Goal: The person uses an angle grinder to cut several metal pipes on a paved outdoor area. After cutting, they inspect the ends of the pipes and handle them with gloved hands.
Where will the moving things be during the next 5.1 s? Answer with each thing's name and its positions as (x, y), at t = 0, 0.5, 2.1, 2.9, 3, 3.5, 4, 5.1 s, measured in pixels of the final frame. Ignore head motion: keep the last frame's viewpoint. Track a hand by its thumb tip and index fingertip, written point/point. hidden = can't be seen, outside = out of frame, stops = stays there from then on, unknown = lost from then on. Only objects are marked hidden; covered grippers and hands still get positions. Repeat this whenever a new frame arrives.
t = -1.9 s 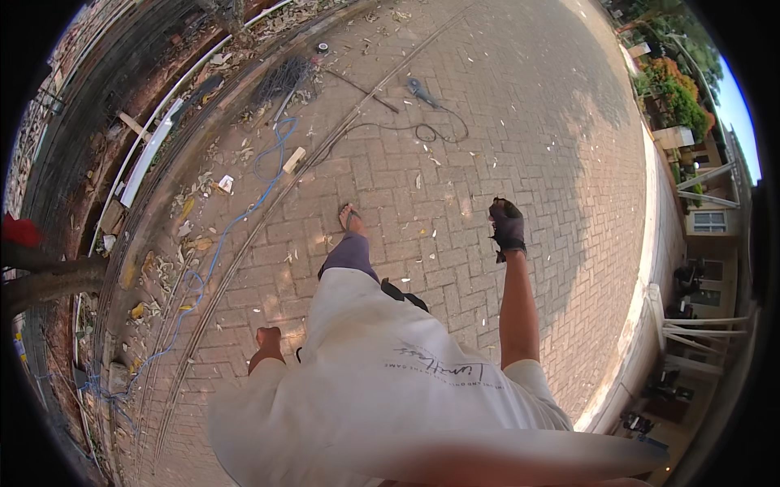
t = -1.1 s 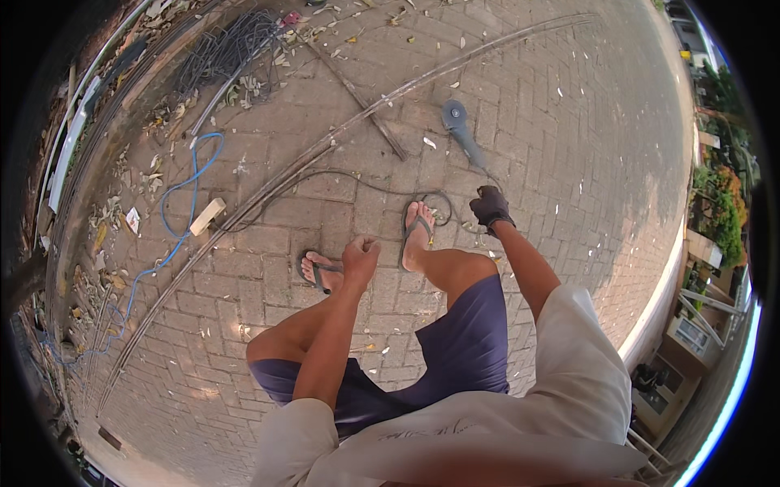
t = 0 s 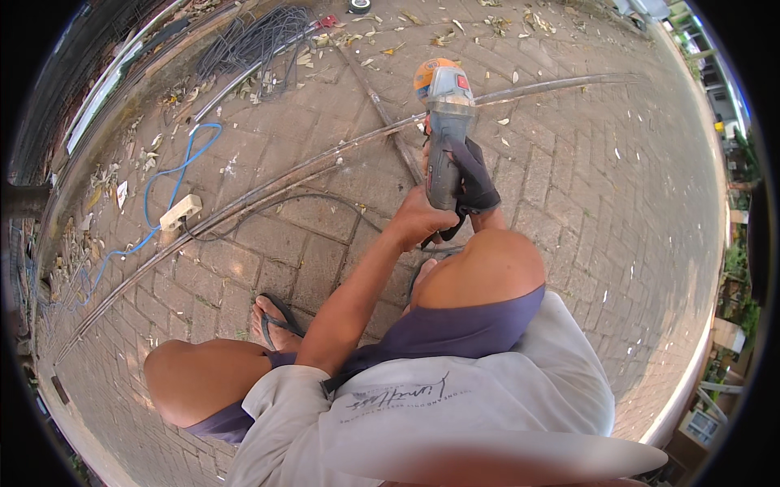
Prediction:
angle grinder: (447, 131) (445, 153) (438, 168) (373, 142) (359, 146) (342, 152) stops
left hand: (457, 223)/(451, 196) (439, 218)/(417, 203) (434, 256)/(443, 248) (297, 184)/(273, 161) (290, 195)/(263, 163) unknown
right hand: (447, 145)/(428, 134) (456, 148)/(444, 150) (440, 185)/(419, 185) (369, 188)/(385, 166) (357, 190)/(374, 166) (342, 191)/(359, 172) stops

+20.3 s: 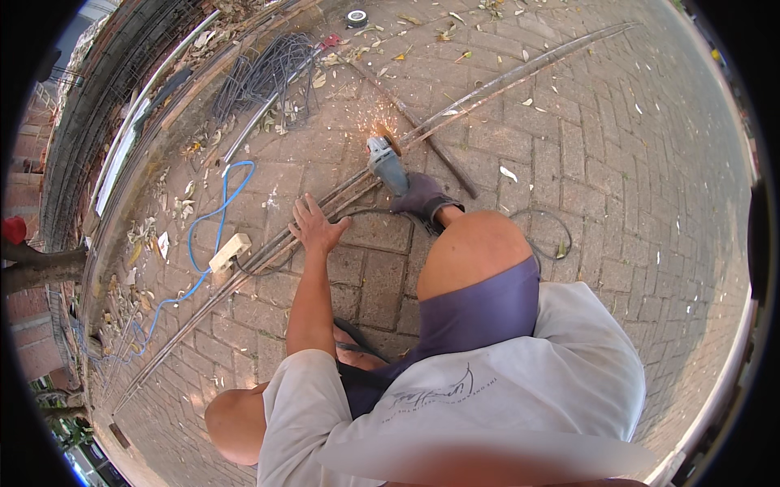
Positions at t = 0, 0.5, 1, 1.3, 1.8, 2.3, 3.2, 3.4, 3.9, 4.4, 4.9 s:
angle grinder: (388, 166) (388, 166) (388, 166) (389, 167) (390, 168) (401, 147) (543, 158) (556, 168) (557, 180) stops
bunch of thin metal rods: (508, 79) (508, 79) (508, 79) (508, 79) (508, 79) (508, 79) (508, 79) (508, 79) (548, 57) (498, 46) (501, 15)
right hand: (391, 209)/(407, 188) (391, 209)/(406, 187) (391, 209)/(407, 187) (392, 210)/(407, 188) (394, 211)/(407, 190) (407, 198)/(415, 174) (532, 193)/(547, 185) (545, 201)/(560, 196) (547, 209)/(567, 205) stops

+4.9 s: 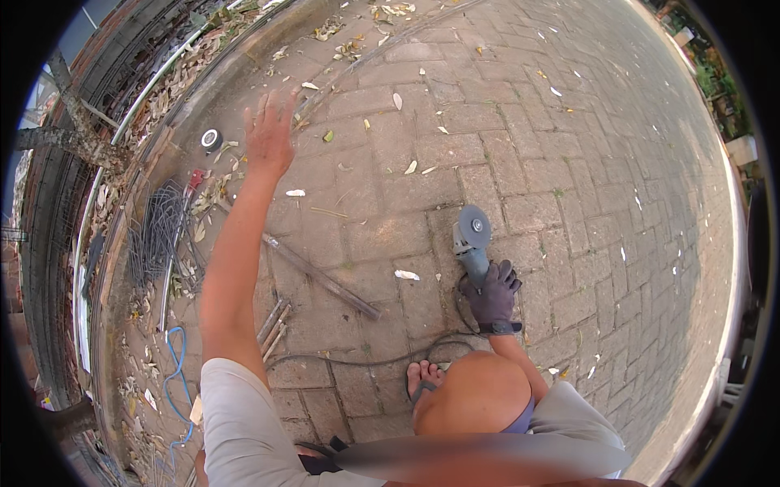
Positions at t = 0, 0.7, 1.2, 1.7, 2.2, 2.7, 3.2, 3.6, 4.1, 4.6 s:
angle grinder: (473, 243) (476, 250) (443, 271) (351, 324) (159, 410) hidden hidden (91, 390) (133, 379) (126, 386)
cream power strip with blue cord: (197, 410) (197, 410) (199, 410) (142, 407) hidden hidden hidden outside (145, 462) (150, 454)
bunch of thin metal rods: (347, 71) (312, 90) (312, 90) (312, 90) (312, 90) hidden hidden hidden hidden hidden
left hand: (278, 130)/(289, 99) (243, 428)/(236, 421) (209, 411)/(191, 399) (164, 405)/(158, 407) (104, 479)/(105, 476) unknown
right hand: (469, 286)/(495, 265) (473, 274)/(491, 252) (454, 292)/(465, 265) (396, 339)/(396, 315) (311, 467)/(293, 400) unknown

